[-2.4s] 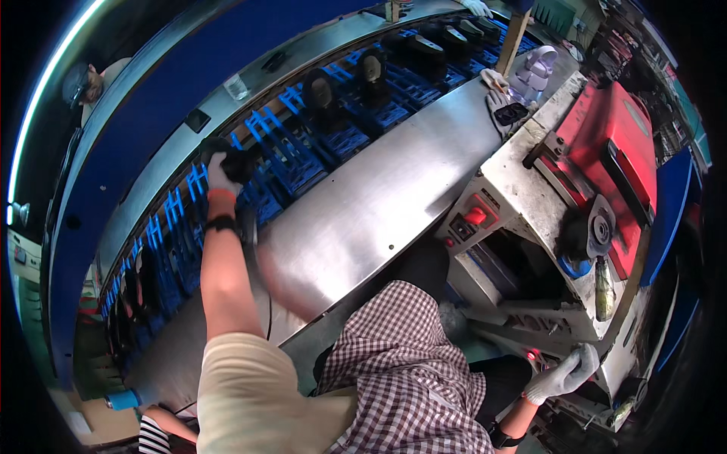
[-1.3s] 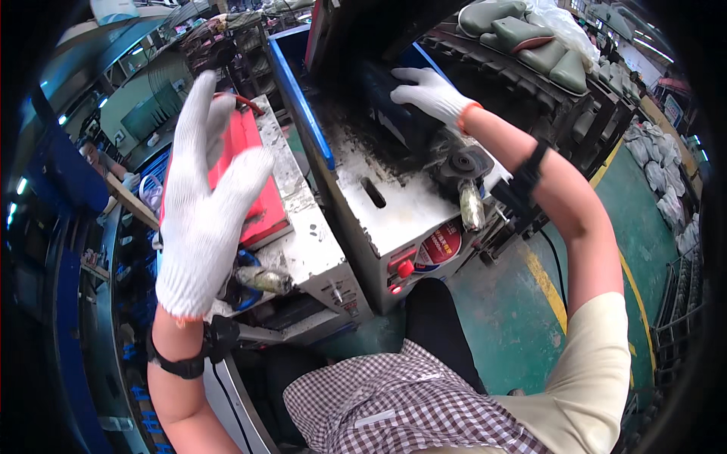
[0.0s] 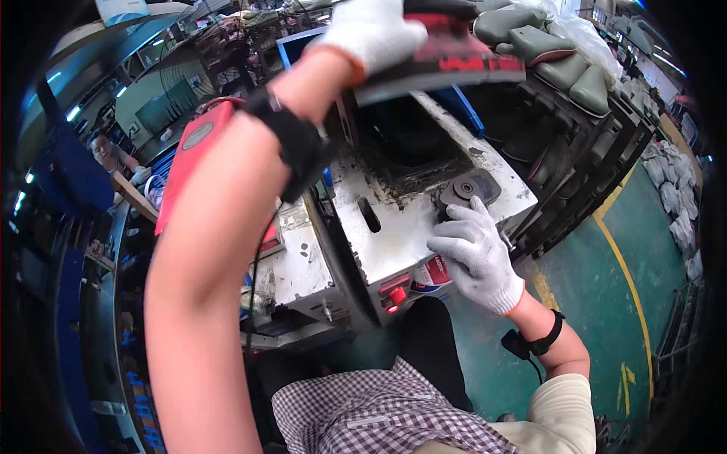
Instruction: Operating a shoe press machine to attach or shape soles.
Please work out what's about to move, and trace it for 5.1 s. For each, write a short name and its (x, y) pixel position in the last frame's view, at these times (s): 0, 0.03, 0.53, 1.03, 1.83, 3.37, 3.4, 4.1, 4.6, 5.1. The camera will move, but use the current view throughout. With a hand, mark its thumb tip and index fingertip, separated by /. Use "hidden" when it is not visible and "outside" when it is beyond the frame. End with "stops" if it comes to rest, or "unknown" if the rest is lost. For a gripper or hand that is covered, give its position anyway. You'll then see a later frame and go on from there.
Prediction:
red press lid with black handle: (199, 159) (199, 159) (199, 159) (199, 159) (199, 189) (150, 153) (149, 155) (136, 158) (116, 209) (116, 209)
red press lid with black handle: (437, 59) (438, 65) (393, 110) (383, 104) (393, 105) stops
press locking cam with taped handle: (219, 289) (219, 289) (219, 289) (219, 289) (231, 294) (201, 301) stops
black leather shoe on a last: hidden hidden hidden hidden hidden (214, 189) (214, 189) (219, 190) (155, 363) (176, 378)
left hand: (425, 25)/outside (422, 39)/(409, 10) (415, 163)/(430, 135) (412, 168)/(428, 132) (224, 228)/(217, 228) (116, 149)/(102, 121) (116, 152)/(101, 123) (111, 157)/(95, 124) (179, 414)/(184, 358) (195, 414)/(190, 380)
right hand: (451, 258)/(436, 246) (451, 258)/(435, 245) (470, 249)/(460, 235) (512, 187)/(514, 171) (232, 292)/(217, 284) (211, 176)/(227, 159) (207, 173)/(225, 156) (223, 157)/(225, 161) (193, 402)/(179, 326) (213, 384)/(207, 367)

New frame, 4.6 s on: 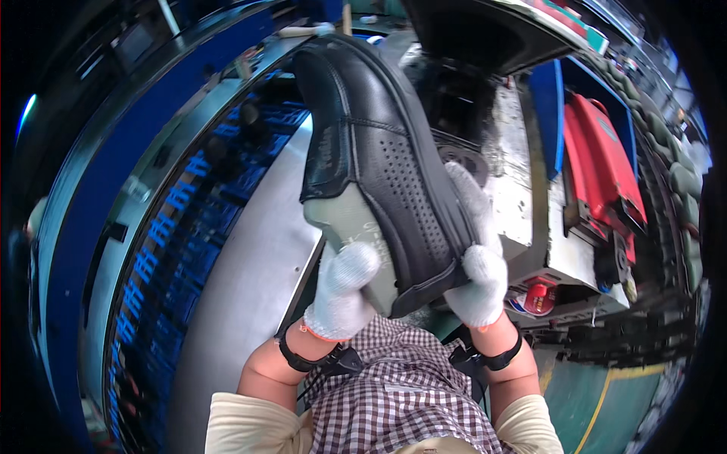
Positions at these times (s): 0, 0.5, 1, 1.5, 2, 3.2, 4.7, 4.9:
black leather shoe on a last: (381, 176) (313, 209) (318, 225) (320, 229) (323, 233) (249, 220) (216, 171) (216, 171)
left hand: (366, 253)/(387, 198) (301, 260)/(314, 222) (310, 264)/(317, 233) (321, 265)/(322, 233) (331, 273)/(330, 242) (242, 219)/(240, 212) (138, 245)/(149, 246) (143, 241)/(157, 244)
right hand: (480, 253)/(440, 169) (375, 246)/(356, 225) (381, 245)/(352, 237) (378, 250)/(344, 246) (384, 262)/(351, 254) (424, 249)/(396, 245) (420, 201)/(427, 200) (418, 202)/(425, 201)

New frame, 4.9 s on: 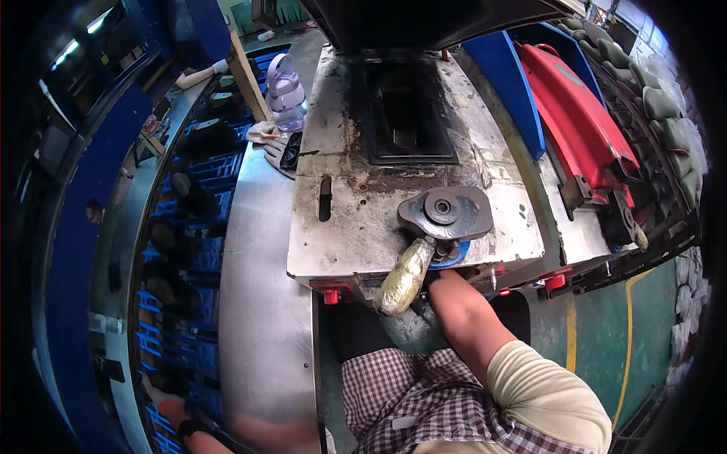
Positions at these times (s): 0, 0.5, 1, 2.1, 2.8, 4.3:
red press lid with black handle: (420, 20) (420, 20) (420, 20) outside (433, 90) (450, 102)
press locking cam with taped handle: (627, 221) (627, 221) (627, 221) (627, 221) (627, 221) (606, 208)
black leather shoe on a last: (170, 378) (178, 393) (257, 339) (409, 101) hidden hidden
left hand: (139, 373)/(152, 367) (163, 393)/(173, 386) (209, 386)/(232, 325) unknown
right hand: (391, 224)/(396, 218) (388, 249)/(393, 245) (359, 415)/(300, 329) (399, 97)/(415, 72) (407, 294)/(347, 297) (632, 209)/(624, 213)

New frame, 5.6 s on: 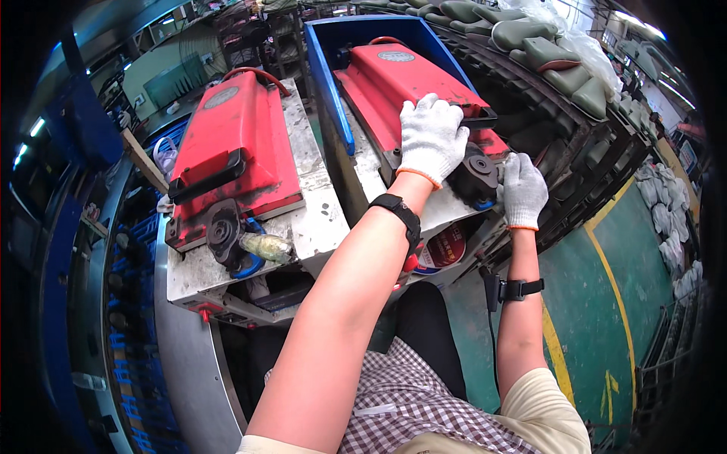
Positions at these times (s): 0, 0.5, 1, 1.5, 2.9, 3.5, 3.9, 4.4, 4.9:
red press lid with black handle: (409, 89) (409, 89) (410, 88) (410, 88) (450, 30) (452, 15) (443, 8) (410, 26) (410, 26)
press locking cam with taped handle: (485, 170) (485, 171) (486, 170) (486, 168) (478, 184) stops
black leather shoe on a last: hidden hidden hidden hidden (415, 112) (404, 102) (444, 117) (340, 277) (307, 339)
left hand: (463, 129)/(454, 121) (463, 128)/(455, 119) (464, 128)/(455, 119) (463, 127)/(455, 119) (425, 22)/(419, 7) outside outside (251, 235)/(262, 191) (277, 350)/(233, 284)
right hand: (511, 155)/(513, 162) (512, 156)/(513, 160) (514, 154)/(515, 160) (517, 163)/(519, 168) (490, 171)/(478, 159) (408, 118)/(422, 95) (484, 104)/(456, 113) (437, 301)/(395, 265) (381, 330)/(345, 321)

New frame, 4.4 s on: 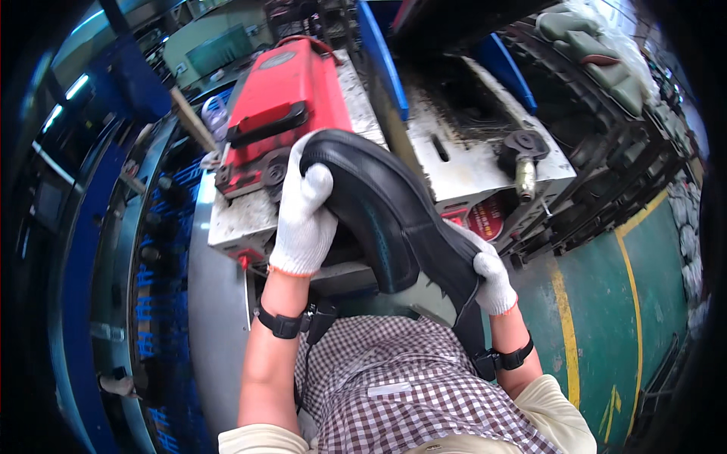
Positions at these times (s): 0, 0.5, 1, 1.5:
black leather shoe on a last: (392, 221) (347, 288) (267, 300) (174, 294)
left hand: (319, 166)/(326, 135) (323, 286)/(285, 222) (235, 319)/(230, 291) (160, 288)/(159, 292)
right hand: (479, 256)/(439, 225) (417, 290)/(382, 280) (326, 293)/(305, 292) (285, 307)/(279, 295)

